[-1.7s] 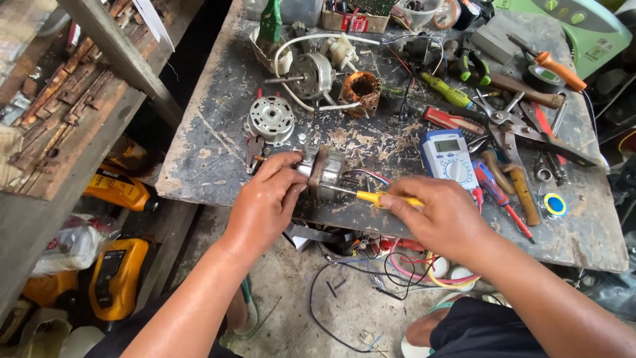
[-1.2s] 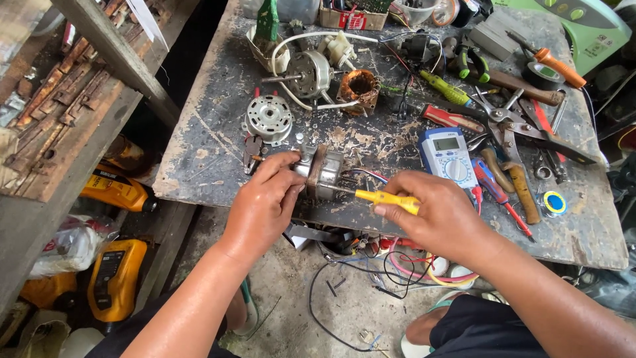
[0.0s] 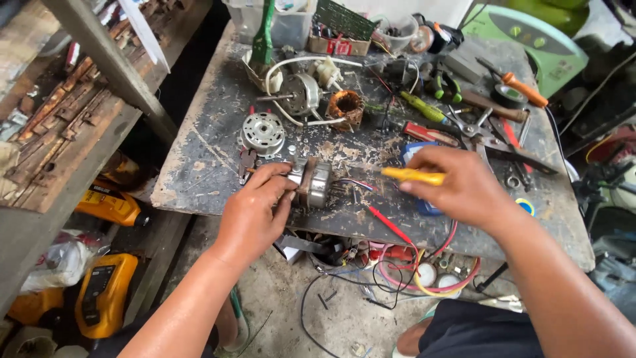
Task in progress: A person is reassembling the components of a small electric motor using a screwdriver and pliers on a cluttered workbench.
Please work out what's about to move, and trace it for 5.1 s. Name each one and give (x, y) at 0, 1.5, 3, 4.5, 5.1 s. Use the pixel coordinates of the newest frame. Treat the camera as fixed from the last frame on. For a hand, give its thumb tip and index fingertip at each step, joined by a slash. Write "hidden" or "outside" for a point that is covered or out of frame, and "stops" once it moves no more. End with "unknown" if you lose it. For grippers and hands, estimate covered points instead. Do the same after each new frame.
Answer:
small silver motor with brown band: (311, 183) (318, 181) (290, 219) (297, 195) (298, 195)
yellow screwdriver: (405, 175) (384, 189) stops
lime-green handled tool: (423, 107) (371, 89) (412, 83) (419, 94) (419, 94)
left hand: (289, 197)/(293, 194) (293, 183)/(301, 174) (261, 226)/(270, 225) (280, 205)/(281, 198) (277, 205)/(277, 195)
right hand: (407, 188)/(411, 172) (398, 120)/(384, 105) (399, 131)/(385, 125) (400, 94)/(394, 91) (375, 89)/(374, 89)

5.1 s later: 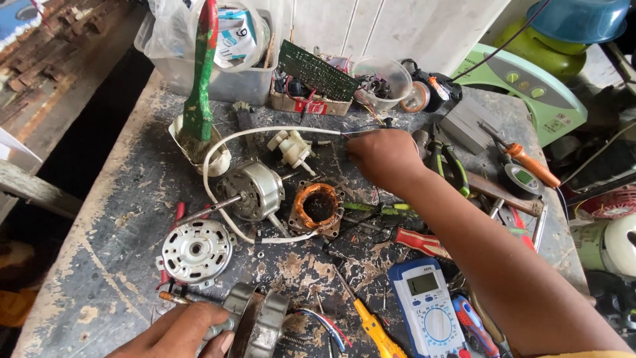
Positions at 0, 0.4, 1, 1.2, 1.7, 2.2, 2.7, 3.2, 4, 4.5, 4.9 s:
small silver motor with brown band: (254, 320) (264, 320) (271, 322) (275, 318) (269, 319) (273, 323) (275, 310) (269, 310) hidden hidden hidden
copper-wound stator: (318, 207) (318, 207) (338, 195) (402, 164) (323, 214) (318, 221) stops
white cable: (207, 164) (207, 164) (205, 178) (208, 201) (185, 202) (188, 188) stops
left hand: (223, 341)/(223, 328) (219, 339)/(227, 319) (223, 342)/(228, 325) (226, 338)/(233, 314) (236, 324)/(225, 319) (239, 331)/(234, 310) (255, 320)/(249, 309) (242, 326)/(248, 321) unknown
right hand: (361, 158)/(360, 156) (375, 226)/(365, 231) (325, 230)/(330, 160) (402, 202)/(425, 100) (318, 250)/(321, 185) (324, 178)/(324, 173) (407, 87)/(402, 85) (399, 90)/(392, 94) (387, 90)/(390, 84) (387, 91)/(390, 86) (403, 82)/(401, 76)

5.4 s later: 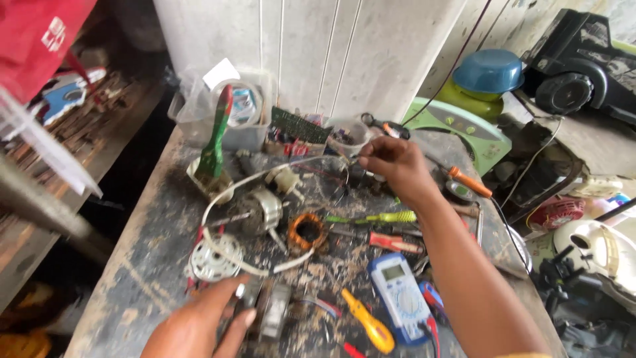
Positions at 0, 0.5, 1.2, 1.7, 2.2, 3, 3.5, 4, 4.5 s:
copper-wound stator: (307, 233) (307, 233) (307, 233) (321, 236) (281, 244) (272, 238) (267, 234) stops
white cable: (206, 217) (206, 217) (206, 217) (206, 217) (181, 200) (174, 205) stops
silver motor with long shaft: (260, 212) (260, 212) (260, 212) (260, 212) (254, 188) (251, 198) stops
small metal screw: (355, 159) (353, 275) (379, 246) (371, 237) (370, 239) (367, 242) (301, 275) (274, 273) (272, 277)
left hand: (243, 322)/(241, 282) (254, 343)/(251, 290) (260, 297)/(266, 268) (307, 248)/(319, 218) (254, 253)/(285, 224) (304, 229)/(300, 230) (252, 234)/(254, 237) (229, 275)/(234, 274) (229, 291)/(233, 290)
right hand: (361, 163)/(363, 156) (365, 280)/(367, 266) (390, 249)/(393, 245) (379, 245)/(380, 241) (377, 248)/(379, 242) (373, 251)/(377, 246) (312, 282)/(311, 274) (285, 278)/(282, 274) (283, 281)/(281, 280)

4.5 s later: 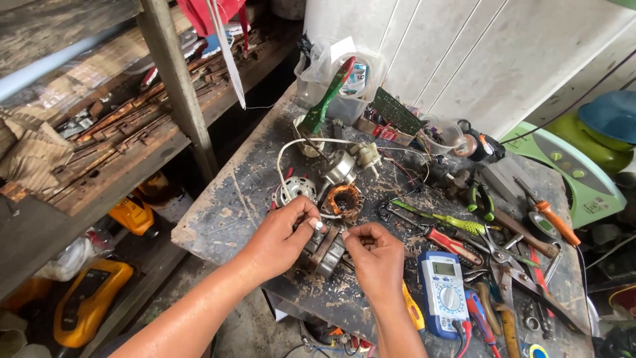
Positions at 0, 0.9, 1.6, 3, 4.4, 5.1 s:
small silver motor with brown band: (325, 250) (303, 273) (309, 280) (313, 277) (321, 273) (318, 278)
yellow screwdriver: (412, 306) (412, 306) (412, 306) (412, 306) (388, 295) (380, 307)
small metal screw: (340, 232) (308, 272) (312, 277) hidden hidden hidden
left hand: (311, 224)/(314, 224) (289, 271)/(295, 273) (296, 275)/(300, 274) (296, 280)/(300, 278) (303, 276)/(306, 271) (301, 284)/(305, 282)
right hand: (348, 238)/(346, 237) (319, 289)/(311, 282) (311, 296)/(313, 284) (337, 293)/(332, 274) (389, 307)/(379, 284) (373, 322)/(378, 295)

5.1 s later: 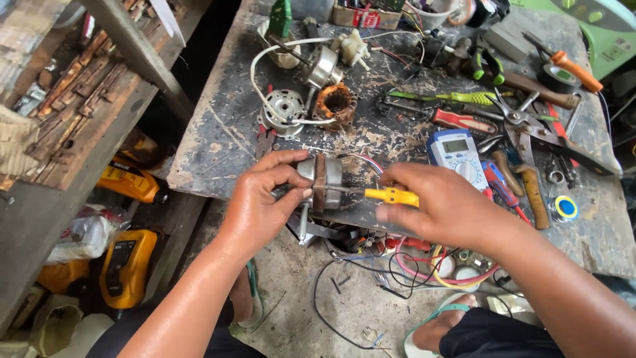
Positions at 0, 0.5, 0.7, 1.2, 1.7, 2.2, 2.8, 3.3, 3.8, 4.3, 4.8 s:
small silver motor with brown band: (322, 183) (324, 185) (334, 188) (325, 184) (327, 187) (329, 187) (329, 187) stops
yellow screwdriver: (390, 196) (400, 194) (408, 205) (400, 211) (393, 216) (391, 215) (401, 217) (402, 217) (398, 214) (401, 216) (398, 211)
left hand: (307, 192)/(310, 189) (308, 202)/(312, 202) (322, 197)/(324, 204) (309, 204)/(310, 207) (308, 205)/(309, 207) (314, 205)/(315, 204) (312, 205)/(315, 204) (311, 204)/(316, 204) (312, 203)/(319, 203) stops
right hand: (385, 211)/(386, 187) (399, 209)/(399, 193) (406, 217)/(404, 205) (396, 227)/(403, 200) (410, 211)/(404, 228) (405, 214)/(402, 230) (395, 232)/(400, 218) (397, 231)/(399, 219) (402, 213)/(402, 225) (408, 210)/(408, 228) (402, 211)/(404, 223)

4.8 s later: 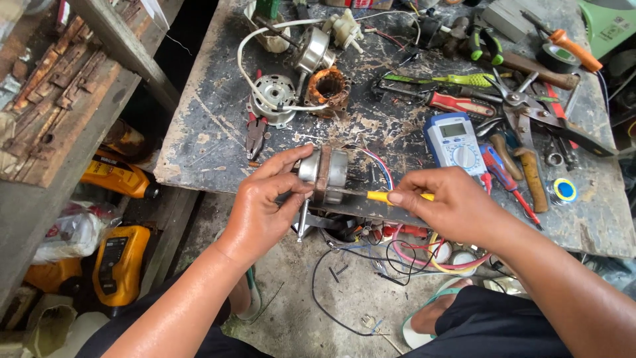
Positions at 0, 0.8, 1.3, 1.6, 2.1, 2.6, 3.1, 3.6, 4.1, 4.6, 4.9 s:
small silver motor with brown band: (325, 175) (322, 170) (336, 146) (338, 144) (337, 145) (339, 143) (328, 115) (317, 103) (320, 107) (318, 105) (302, 78)
yellow screwdriver: (392, 197) (377, 119) hidden hidden hidden hidden hidden hidden hidden hidden (391, 147)
left hand: (306, 192)/(314, 194) (322, 207)/(317, 136) (334, 181)/(334, 113) (334, 179)/(332, 109) (336, 181)/(331, 109) (338, 180)/(331, 108) (353, 93)/(325, 113) (309, 84)/(315, 111) (307, 86)/(320, 111) (301, 88)/(325, 108) (246, 84)/(333, 86)
right hand: (396, 197)/(398, 208) (384, 140)/(387, 135) (365, 145)/(366, 158) (363, 145)/(364, 149) (364, 145)/(362, 146) (365, 145)/(364, 144) (373, 129)/(374, 117) (365, 153)/(368, 153) (376, 139)/(372, 146) (375, 133)/(376, 135) (339, 53)/(350, 66)

